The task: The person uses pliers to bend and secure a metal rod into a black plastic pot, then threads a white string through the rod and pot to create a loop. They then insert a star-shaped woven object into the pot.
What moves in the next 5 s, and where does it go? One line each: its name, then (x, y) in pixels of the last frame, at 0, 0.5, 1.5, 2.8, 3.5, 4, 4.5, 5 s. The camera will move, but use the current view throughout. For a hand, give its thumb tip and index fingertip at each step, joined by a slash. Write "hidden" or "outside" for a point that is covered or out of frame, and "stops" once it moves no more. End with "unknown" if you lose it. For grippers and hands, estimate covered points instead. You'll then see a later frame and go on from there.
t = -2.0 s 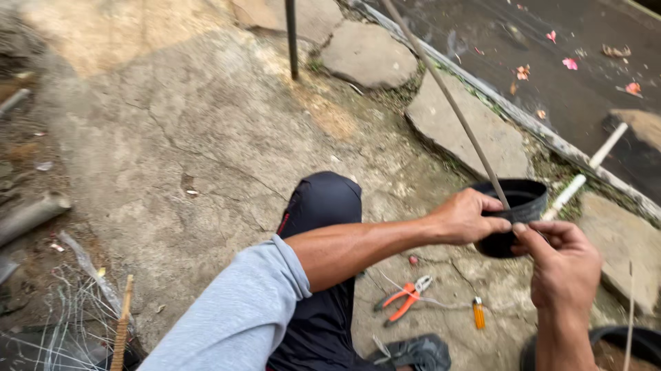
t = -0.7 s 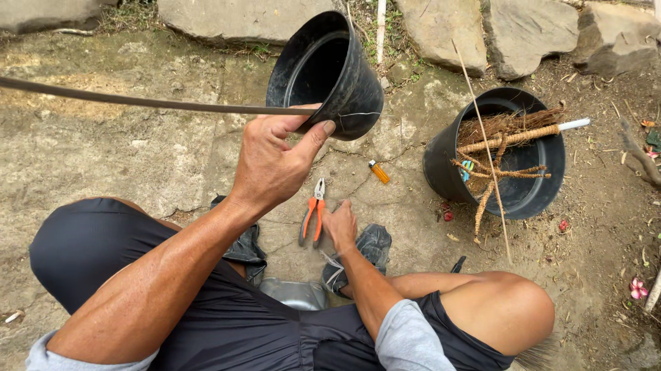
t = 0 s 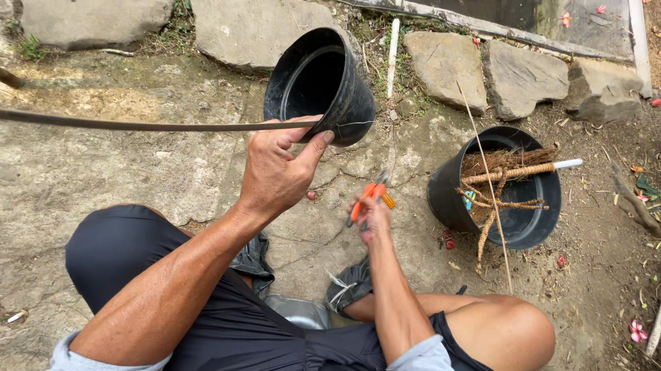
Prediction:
small black plastic pot: (321, 85) (315, 56) (312, 74) (307, 86) (294, 63) (292, 75) (318, 81) (327, 87)
long thin brown rod: (160, 127) (168, 167) (175, 184) (168, 151) (184, 197) (253, 225) (292, 234) (328, 227)
orange-handled pliers: (371, 196) (401, 162) (366, 152) (356, 153) (354, 151) (356, 174) (376, 173) (379, 180)
thin white wire: (372, 123) (355, 106) hidden (337, 126) hidden hidden hidden hidden
left hand: (329, 135)/(330, 121) (328, 127)/(329, 107) (320, 139)/(325, 120) (313, 138)/(315, 115) (311, 128)/(317, 112) (319, 140)/(321, 128) (339, 139)/(341, 127) (336, 150)/(345, 129)
right hand: (361, 182)/(359, 176) (413, 173)/(410, 141) (387, 181)/(386, 142) (376, 183)/(378, 152) (367, 181)/(374, 149) (361, 202)/(374, 170) (383, 191)/(391, 164) (384, 197)/(392, 170)

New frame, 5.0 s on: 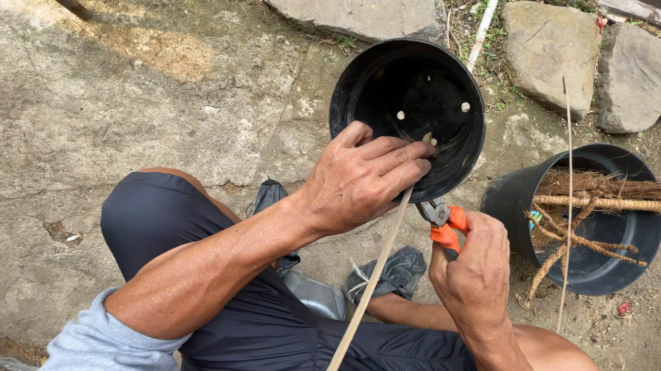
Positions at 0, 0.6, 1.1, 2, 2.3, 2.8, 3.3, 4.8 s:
small black plastic pot: (409, 111) (420, 131) (409, 148) (389, 149) (389, 156) (388, 163) (370, 160) (385, 153)
long thin brown rod: (377, 273) (380, 284) (379, 302) (340, 322) (335, 328) (327, 331) (278, 313) (246, 207)
orange-handled pliers: (444, 224) (451, 234) (441, 248) (417, 263) (407, 272) (399, 298) (385, 277) (400, 272)
left hand: (403, 185)/(420, 166) (414, 196)/(410, 193) (405, 212)/(404, 208) (392, 209)/(390, 212) (391, 216)/(392, 216) (392, 219)/(388, 223) (375, 213)/(388, 210) (380, 208)/(388, 197)
right hand: (443, 235)/(461, 213) (448, 244)/(467, 220) (438, 254)/(455, 233) (402, 270)/(420, 249) (389, 290)/(394, 281) (397, 317)/(378, 317) (365, 312)/(365, 297) (401, 298)/(376, 276)

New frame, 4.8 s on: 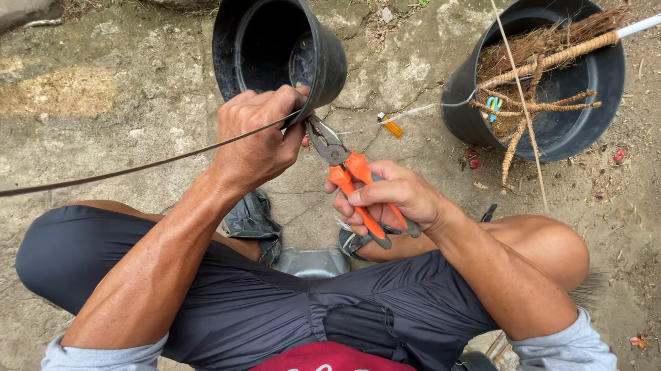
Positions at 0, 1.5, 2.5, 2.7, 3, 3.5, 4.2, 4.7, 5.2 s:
small black plastic pot: (279, 54) (266, 63) (283, 69) (279, 68) (266, 71) (276, 90) (272, 82) (274, 78) (275, 76)
long thin brown rod: (155, 164) (144, 71) (146, 132) (151, 153) (147, 110) (158, 64) (161, 40) stops
orange-handled pliers: (349, 173) (339, 140) (344, 177) (342, 177) (353, 155) (356, 129) (354, 108) stops
thin white wire: (413, 111) hidden hidden hidden hidden (274, 224) (276, 216) stops
left hand: (306, 118)/(304, 100) (294, 112)/(283, 108) (301, 126)/(294, 116) (299, 124)/(297, 112) (295, 118)/(282, 116) (304, 120)/(283, 120) (305, 114)/(289, 113) (307, 107)/(292, 110) (306, 106)/(293, 106)
right hand: (356, 196)/(330, 189) (339, 168)/(353, 123) (353, 179)/(331, 188) (344, 190)/(328, 190) (363, 183)/(364, 149) (382, 150)/(372, 103) (384, 122)/(368, 80) (382, 116)/(368, 77) (382, 117)/(369, 79)

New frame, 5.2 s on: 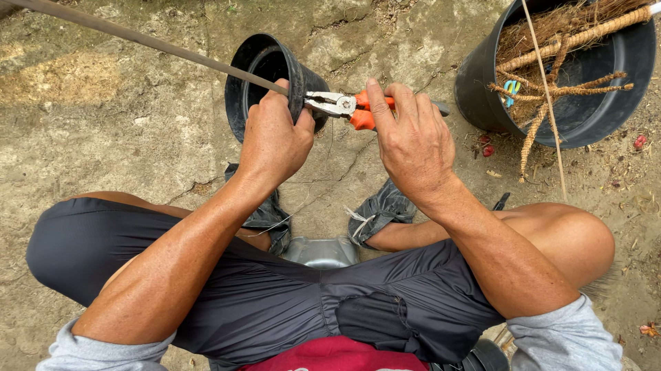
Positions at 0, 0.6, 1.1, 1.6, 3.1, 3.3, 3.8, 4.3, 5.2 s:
small black plastic pot: (276, 78) (276, 76) (294, 78) (310, 86) (316, 94) (312, 99) (316, 117) (319, 91) (372, 85)
long thin brown rod: (155, 43) (151, 47) (155, 88) (160, 121) (179, 85) (162, 69) (155, 75) (134, 69) (170, 154)
orange-handled pliers: (357, 107) (354, 112) (364, 149) (365, 184) (383, 140) (384, 136) (371, 121) (392, 130) (363, 170)
thin white wire: (283, 218) (285, 223) hidden hidden (345, 179) (315, 219) (286, 209) (304, 208) (342, 266)
left hand: (308, 108)/(295, 109) (311, 107)/(298, 108) (317, 126)/(309, 117) (324, 143)/(321, 132) (324, 131)/(318, 125) (311, 116)/(314, 108) (316, 115)/(319, 119) (313, 100)/(323, 105) (338, 141)/(357, 126)
right hand: (387, 118)/(373, 81) (379, 122)/(378, 98) (364, 175)/(370, 167) (357, 201)/(363, 217) (399, 166)/(398, 127) (382, 161)/(387, 142) (394, 136)/(389, 94) (378, 142)/(370, 147) (365, 190)/(336, 190)

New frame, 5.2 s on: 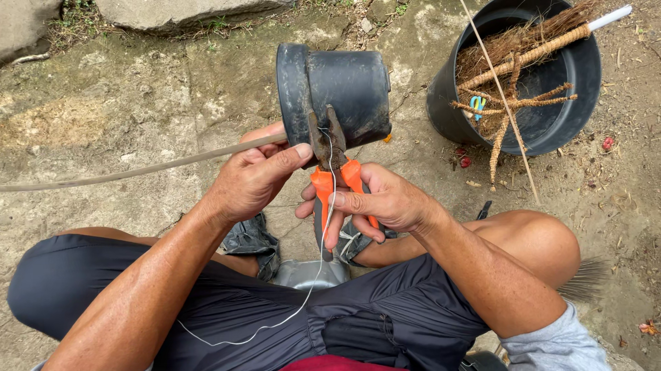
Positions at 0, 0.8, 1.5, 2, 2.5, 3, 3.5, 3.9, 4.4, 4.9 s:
small black plastic pot: (333, 98) (347, 103) (352, 111) (364, 122) (363, 117) (326, 70) (286, 46) (264, 34) (277, 62) (291, 63)
long thin brown rod: (145, 170) (154, 183) (152, 180) (157, 174) (157, 171) (140, 162) (129, 220) (124, 243) (169, 268) (152, 229)
orange-handled pliers: (335, 177) (338, 183) (341, 189) (340, 198) (338, 196) (330, 204) (345, 174) (326, 167) stops
thin white wire: (318, 270) (327, 283) (334, 288) (340, 297) (342, 292) (336, 269) (292, 283) (336, 125) (326, 115) (331, 115)
left hand: (306, 150)/(324, 136) (313, 169)/(330, 157) (315, 177)/(332, 162) (322, 187)/(337, 175) (320, 182)/(335, 170) (298, 143)/(310, 131) (286, 128)/(295, 109) (278, 114)/(285, 94) (302, 129)/(304, 107) (298, 133)/(305, 107)
right hand: (334, 194)/(310, 198) (331, 205)/(312, 205) (339, 246)/(315, 226) (319, 248)/(325, 243) (326, 225)/(307, 238) (325, 231)/(308, 219) (357, 174)/(353, 161) (337, 116)/(330, 115) (334, 142)/(336, 121) (350, 126)/(350, 108)

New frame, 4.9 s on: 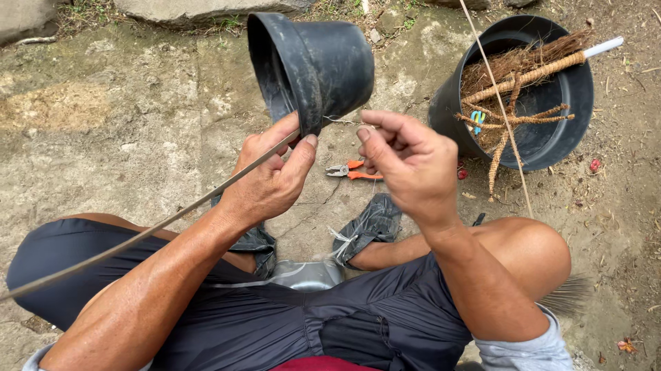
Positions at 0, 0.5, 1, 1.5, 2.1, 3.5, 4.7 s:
small black plastic pot: (311, 70) (325, 84) (310, 84) (329, 108) (324, 115) (308, 161) (326, 159)
long thin brown rod: (160, 225) (163, 222) (135, 138) (152, 115) (170, 89) (309, 84) hidden
thin white wire: (346, 123) (443, 184) hidden hidden hidden hidden hidden
left hand: (312, 138)/(320, 113) (322, 146)/(328, 135) (293, 118)/(306, 111) (321, 145)/(326, 138) (325, 157)/(332, 139) (322, 180)/(326, 164) (294, 152)/(297, 143)
right hand: (364, 135)/(364, 117) (335, 158)/(338, 147) (371, 139)/(375, 135) (339, 150)/(343, 139) (340, 161)/(338, 155) (349, 161)/(338, 135) (311, 174)/(311, 162)

